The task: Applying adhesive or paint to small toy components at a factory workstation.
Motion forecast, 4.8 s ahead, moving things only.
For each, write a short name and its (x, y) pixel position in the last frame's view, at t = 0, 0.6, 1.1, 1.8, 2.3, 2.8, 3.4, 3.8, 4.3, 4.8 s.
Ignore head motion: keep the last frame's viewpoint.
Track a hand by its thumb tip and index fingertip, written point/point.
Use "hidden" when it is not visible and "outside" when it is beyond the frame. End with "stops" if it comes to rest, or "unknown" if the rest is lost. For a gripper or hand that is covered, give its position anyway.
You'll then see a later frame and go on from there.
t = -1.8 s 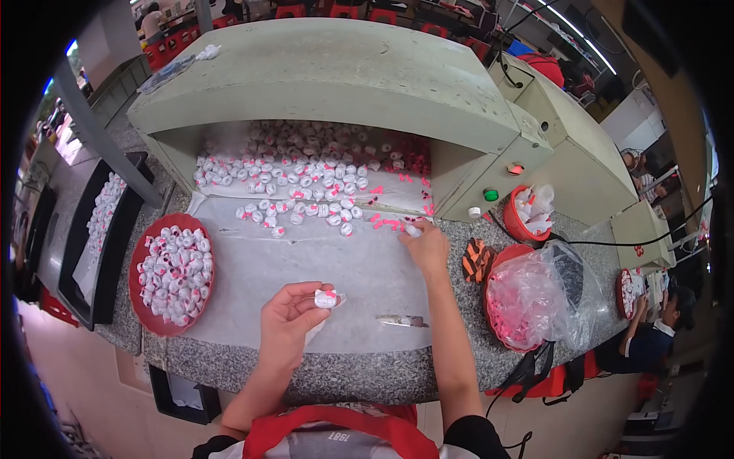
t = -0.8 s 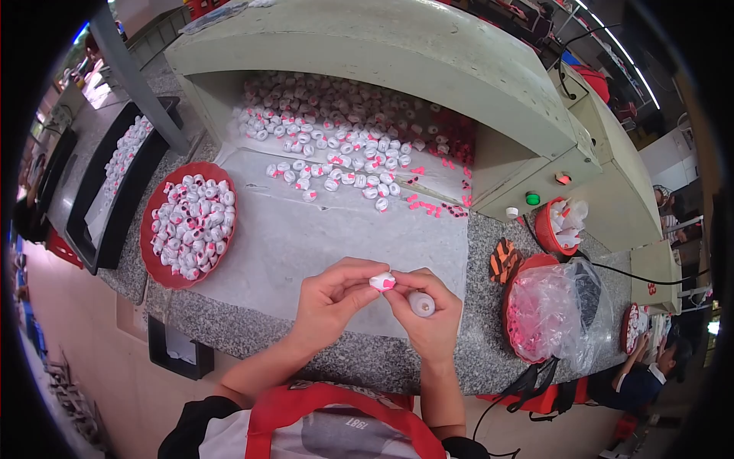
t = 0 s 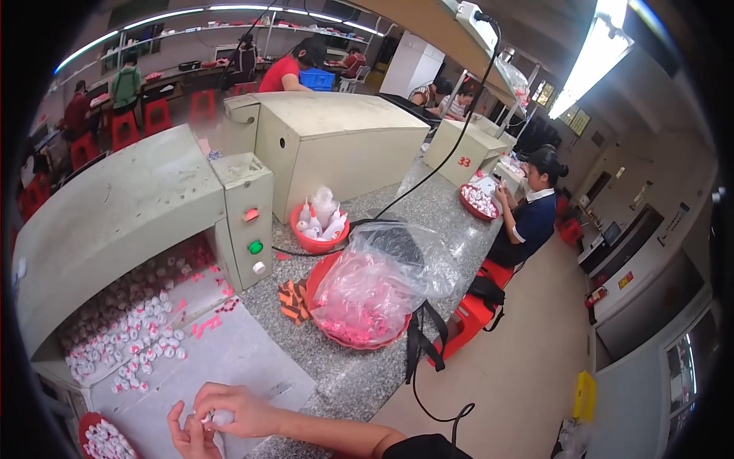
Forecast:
translucent glue squeeze bottle: (221, 418) (223, 414) (227, 407) (225, 392) (249, 421) (245, 427) (248, 427) (252, 425) (254, 426) (255, 361)
white toy cat head with pink bow: hidden hidden hidden (170, 408) (193, 411) (193, 413) (197, 412) (200, 412) (200, 413) (192, 412)
left hand: (192, 419)/(185, 405) (209, 440)/(198, 432) (131, 455)/(118, 446) (170, 415)/(159, 398) (203, 419)/(183, 406) (202, 420)/(184, 408) (205, 422)/(186, 406) (208, 424)/(189, 407) (209, 424)/(190, 406) (202, 423)/(182, 406)
right hand: (207, 423)/(203, 413) (204, 429)/(204, 424) (209, 419)/(210, 413) (228, 403)/(223, 382) (244, 426)/(240, 410) (236, 429)/(231, 415) (239, 429)/(234, 414) (242, 427)/(239, 413) (242, 430)/(239, 415) (241, 369)/(239, 354)

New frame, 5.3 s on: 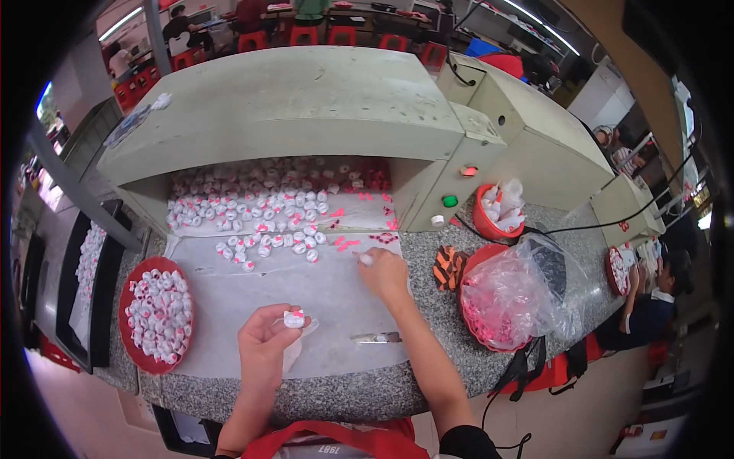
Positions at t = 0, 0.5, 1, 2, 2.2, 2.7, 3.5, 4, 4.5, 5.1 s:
translucent glue squeeze bottle: (367, 259) (378, 277) (389, 308) (374, 332) (350, 329) (367, 327) (358, 341) (351, 339) (340, 333) (357, 319)
white toy cat head with pink bow: (294, 319) (308, 316) (319, 318) (330, 321) (310, 323) (331, 320) (319, 341) (314, 337) hidden hidden
tiny pink toy sunglasses: hidden hidden (365, 307) (334, 326) hidden hidden hidden hidden hidden hidden
left hand: (301, 332)/(292, 308) (311, 329)/(304, 304) (323, 332)/(316, 307) (331, 333)/(324, 314) (312, 336)/(308, 318) (323, 323)/(326, 305) (316, 342)/(312, 332) (309, 346)/(305, 334) (171, 298)/(162, 286) (256, 283)/(264, 266)
right hand: (366, 263)/(372, 254) (373, 282)/(376, 273) (362, 311)/(367, 303) (338, 330)/(346, 324) (327, 324)/(333, 315) (347, 329)/(351, 323) (328, 342)/(331, 338) (320, 340)/(322, 331) (314, 332)/(319, 317) (351, 328)/(359, 307)

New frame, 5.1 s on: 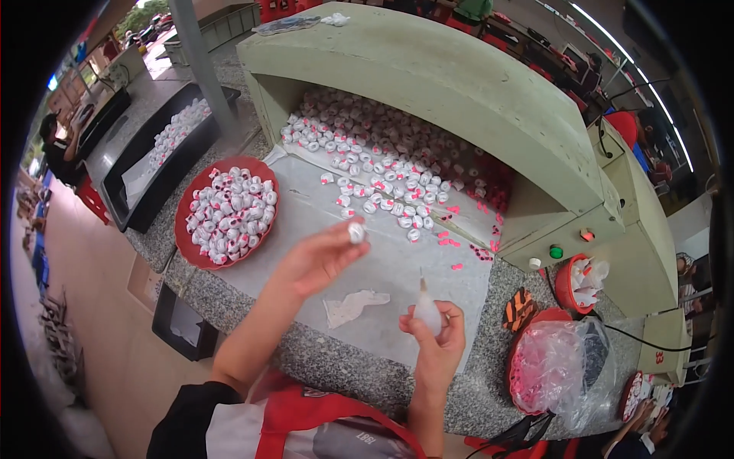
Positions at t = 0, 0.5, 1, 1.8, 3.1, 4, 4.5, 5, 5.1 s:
translucent glue squeeze bottle: (427, 313) (436, 370) (429, 365) (430, 373) (461, 298) (446, 322) (424, 315) (449, 331) (443, 329)
white toy cat head with pink bow: (357, 232) (393, 297) (391, 299) (390, 301) (383, 289) (407, 305) (392, 290) (412, 320) (408, 316)
left hand: (346, 233)/(360, 221) (391, 310)/(398, 279) (387, 312)/(394, 287) (385, 316)/(393, 289) (381, 305)/(387, 279) (400, 312)/(413, 295) (385, 293)/(394, 277) (401, 330)/(411, 307) (398, 327)/(407, 308)
right hand: (417, 319)/(434, 303) (421, 368)/(445, 354) (414, 357)/(435, 345) (414, 365)/(436, 353) (438, 288)/(442, 286) (409, 316)/(418, 305) (401, 303)/(408, 296) (412, 327)/(425, 311) (409, 324)/(421, 311)

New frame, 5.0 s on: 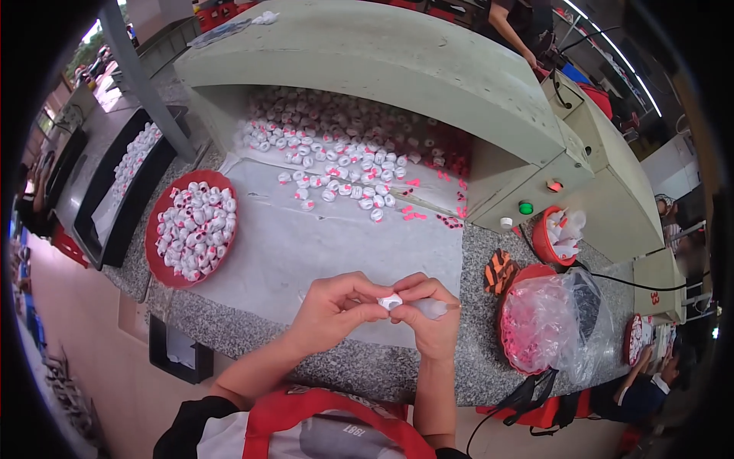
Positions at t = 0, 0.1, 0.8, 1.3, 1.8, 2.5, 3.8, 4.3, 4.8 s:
translucent glue squeeze bottle: (429, 308) (422, 307) (391, 302) (360, 299) (396, 312) (434, 349) (437, 322) (345, 290) (392, 282)
white toy cat head with pink bow: (390, 302) (385, 299) (354, 293) (264, 244) hidden hidden hidden hidden hidden
white toy cat head with pink bow: (307, 205) (307, 205) (307, 205) (307, 205) (308, 208) (373, 287) (359, 282) (293, 271) (306, 281)
crumpled white tissue: hidden hidden hidden (308, 304) (308, 304) hidden hidden (323, 302) (347, 281)
left hand: (380, 314)/(386, 289) (377, 311)/(382, 291) (345, 297)/(349, 283) (258, 252)/(258, 240) (314, 214)/(311, 203) (372, 300)/(375, 267) (360, 297)/(358, 266) (301, 285)/(294, 258) (311, 293)/(308, 270)
right hand: (391, 309)/(401, 291) (388, 307)/(398, 292) (357, 295)/(362, 284) (333, 288)/(338, 281) (374, 312)/(391, 287) (420, 346)/(437, 327) (432, 321)/(440, 300) (336, 289)/(342, 282) (360, 274)/(369, 271)

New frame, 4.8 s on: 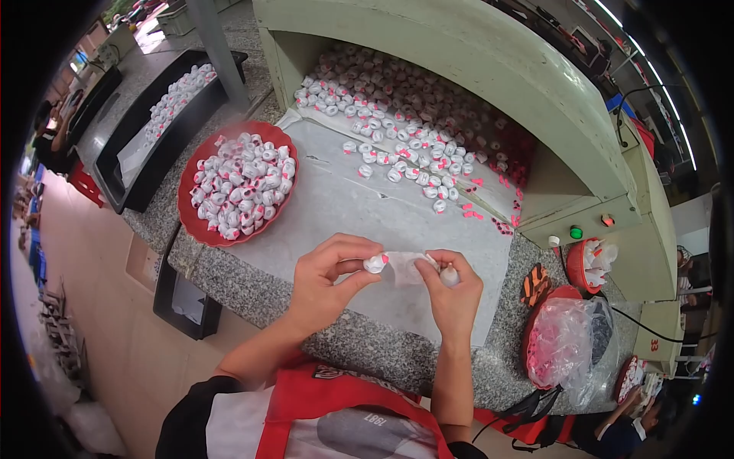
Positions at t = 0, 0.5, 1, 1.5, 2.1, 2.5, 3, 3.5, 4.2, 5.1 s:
translucent glue squeeze bottle: (450, 275) (441, 286) (458, 344) (454, 340) (455, 343) (459, 344) (463, 347) (483, 226) (469, 298) (461, 291)
white toy cat head with pink bow: (375, 263) (381, 261) (403, 266) (406, 269) (407, 271) (408, 271) (409, 271) (394, 271) (427, 274) (421, 270)
crumpled white tissue: (405, 267) (414, 285) (419, 280) stops
left hand: (371, 275)/(375, 251) (379, 278)/(378, 246) (400, 282)/(402, 250) (403, 285)/(406, 254) (404, 286)/(406, 256) unknown
right hand: (419, 262)/(428, 260) (426, 278)/(444, 259) (437, 333)/(463, 316) (436, 327)/(457, 316) (438, 328)/(456, 317) (442, 330)/(461, 319) (444, 336)/(458, 322) (471, 228)/(477, 223) (437, 285)/(445, 281) (427, 287)/(436, 269)

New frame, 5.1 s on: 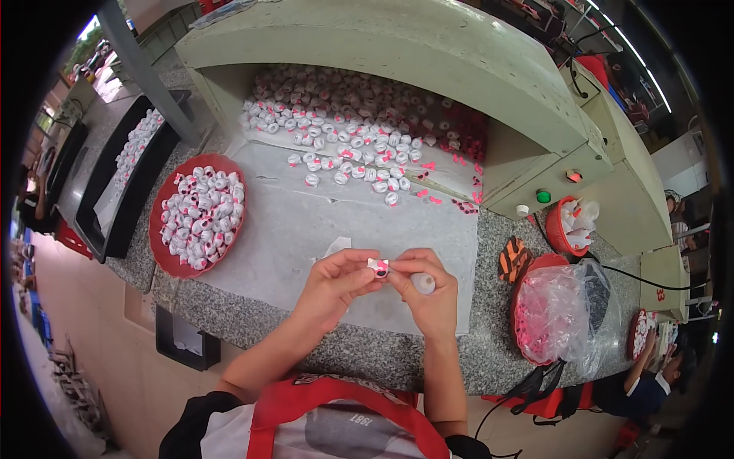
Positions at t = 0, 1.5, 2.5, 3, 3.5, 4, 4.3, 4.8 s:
translucent glue squeeze bottle: (423, 282) (400, 299) (429, 335) (426, 336) (429, 339) (432, 344) (428, 307) (440, 190)
white toy cat head with pink bow: (312, 180) hidden (372, 268) (369, 267) (370, 269) (367, 274) (355, 255) (358, 257)
left hand: (372, 275)/(375, 252) (315, 181)/(310, 168) (369, 283)/(367, 252) (365, 282)/(366, 255) (368, 285)/(367, 253) (366, 290)/(364, 258) (353, 269)/(353, 239) (358, 270)/(359, 242)
right hand: (387, 283)/(393, 264) (381, 298)/(394, 279) (410, 328)/(428, 312) (406, 328)/(424, 311) (409, 330)/(429, 314) (414, 335)/(433, 320) (419, 300)/(427, 284) (423, 194)/(443, 192)

